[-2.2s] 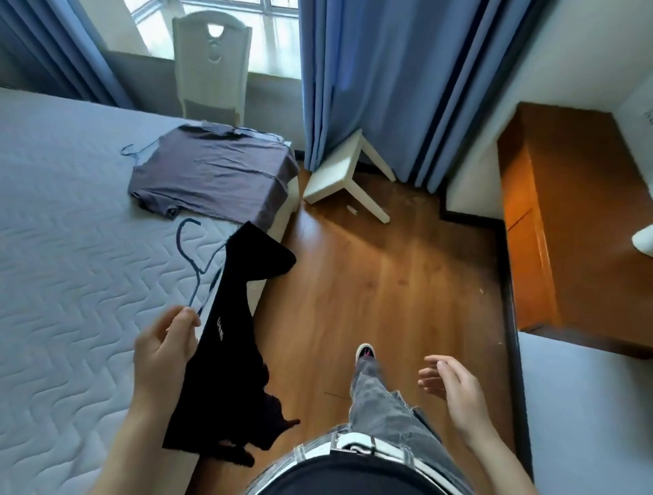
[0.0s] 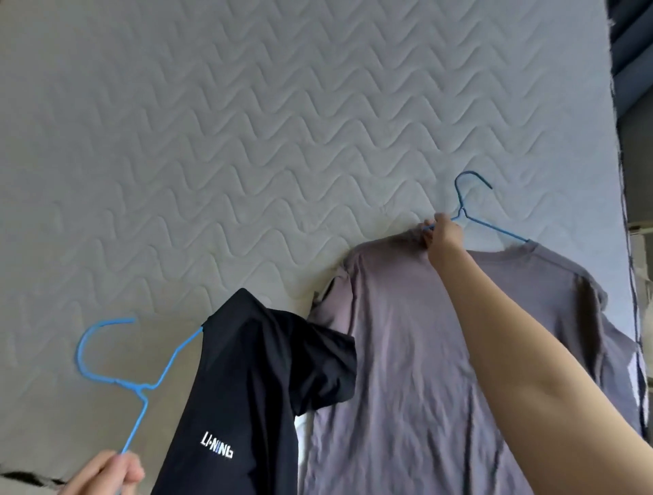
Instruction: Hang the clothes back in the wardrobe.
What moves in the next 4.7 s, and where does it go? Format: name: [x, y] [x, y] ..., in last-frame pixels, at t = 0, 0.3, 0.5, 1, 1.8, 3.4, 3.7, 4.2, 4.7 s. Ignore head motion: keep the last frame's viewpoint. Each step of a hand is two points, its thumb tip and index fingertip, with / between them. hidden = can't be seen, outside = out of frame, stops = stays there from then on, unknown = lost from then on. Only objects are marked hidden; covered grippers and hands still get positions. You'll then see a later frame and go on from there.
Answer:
black Li-Ning T-shirt on blue hanger: hidden [224, 458] outside hidden hidden hidden outside outside hidden
gray-purple T-shirt on blue hanger: [449, 378] [466, 453] outside hidden outside outside outside outside outside
right hand: [433, 220]/[431, 221] [463, 293]/[452, 292] [483, 426]/[474, 464] unknown

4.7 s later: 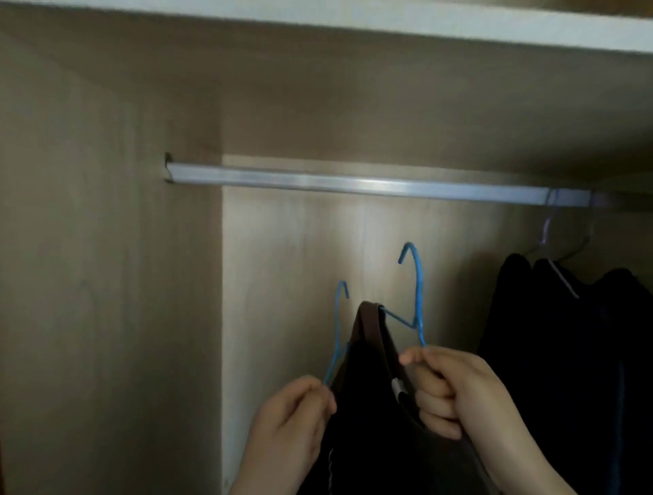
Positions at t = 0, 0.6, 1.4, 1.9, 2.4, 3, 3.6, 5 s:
black Li-Ning T-shirt on blue hanger: [342, 439] [304, 329] [239, 342] [242, 349] [245, 351] [239, 329] stops
gray-purple T-shirt on blue hanger: [408, 449] [391, 330] [336, 345] [345, 353] [346, 358] [359, 346] [401, 359] [374, 361]
black garment on purple hanger: [631, 357] [631, 357] [631, 357] [631, 357] [631, 357] [631, 357] [631, 357] [625, 403]
left hand: [324, 391]/[329, 412] [313, 210]/[325, 216] [257, 243]/[264, 250] [271, 248]/[275, 254] [262, 248]/[266, 255] [248, 178]/[250, 174] [261, 179]/[255, 181] [261, 175]/[257, 181]
right hand: [422, 354]/[405, 365] [367, 216]/[364, 219] [334, 244]/[325, 250] [338, 247]/[330, 251] [353, 249]/[347, 251] [353, 249]/[340, 255] [406, 247]/[399, 253] [604, 241]/[615, 250]

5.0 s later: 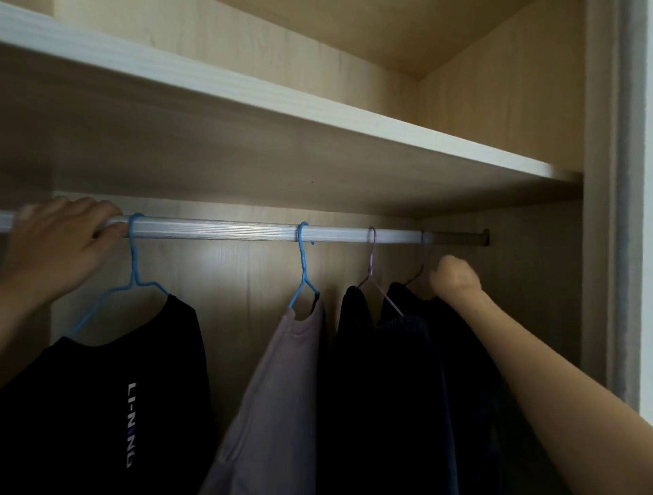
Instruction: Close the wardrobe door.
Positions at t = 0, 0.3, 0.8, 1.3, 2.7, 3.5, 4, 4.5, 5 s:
black Li-Ning T-shirt on blue hanger: [117, 413] [117, 413] [117, 413] [117, 413] [219, 434] outside stops
gray-purple T-shirt on blue hanger: [278, 413] [278, 413] [276, 420] [281, 415] outside stops
black garment on purple hanger: [464, 388] [461, 386] [464, 346] stops
white sliding wardrobe door: [638, 255] [638, 255] [638, 255] [638, 255] [638, 255] [638, 255] [638, 255] outside outside
left hand: [122, 220]/[115, 226] [121, 220]/[117, 224] [122, 224]/[114, 226] [118, 222]/[115, 225] [117, 221]/[116, 224] outside outside outside outside
right hand: [435, 268]/[441, 273] [435, 290]/[429, 287] [292, 262]/[316, 280] [269, 271]/[279, 258] [215, 281]/[218, 296] outside outside outside outside

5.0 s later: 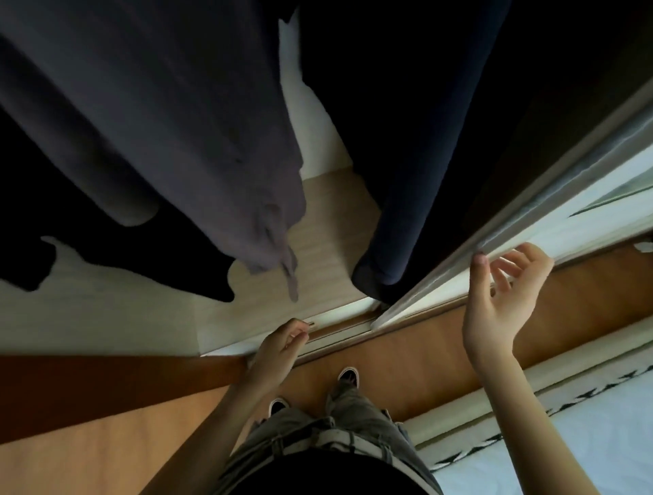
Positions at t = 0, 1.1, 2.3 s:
left hand: [307, 333]/[312, 333] [53, 437]/[31, 423] [50, 435]/[37, 421]
right hand: [479, 252]/[512, 245] [171, 377]/[192, 356] [35, 429]/[36, 415]

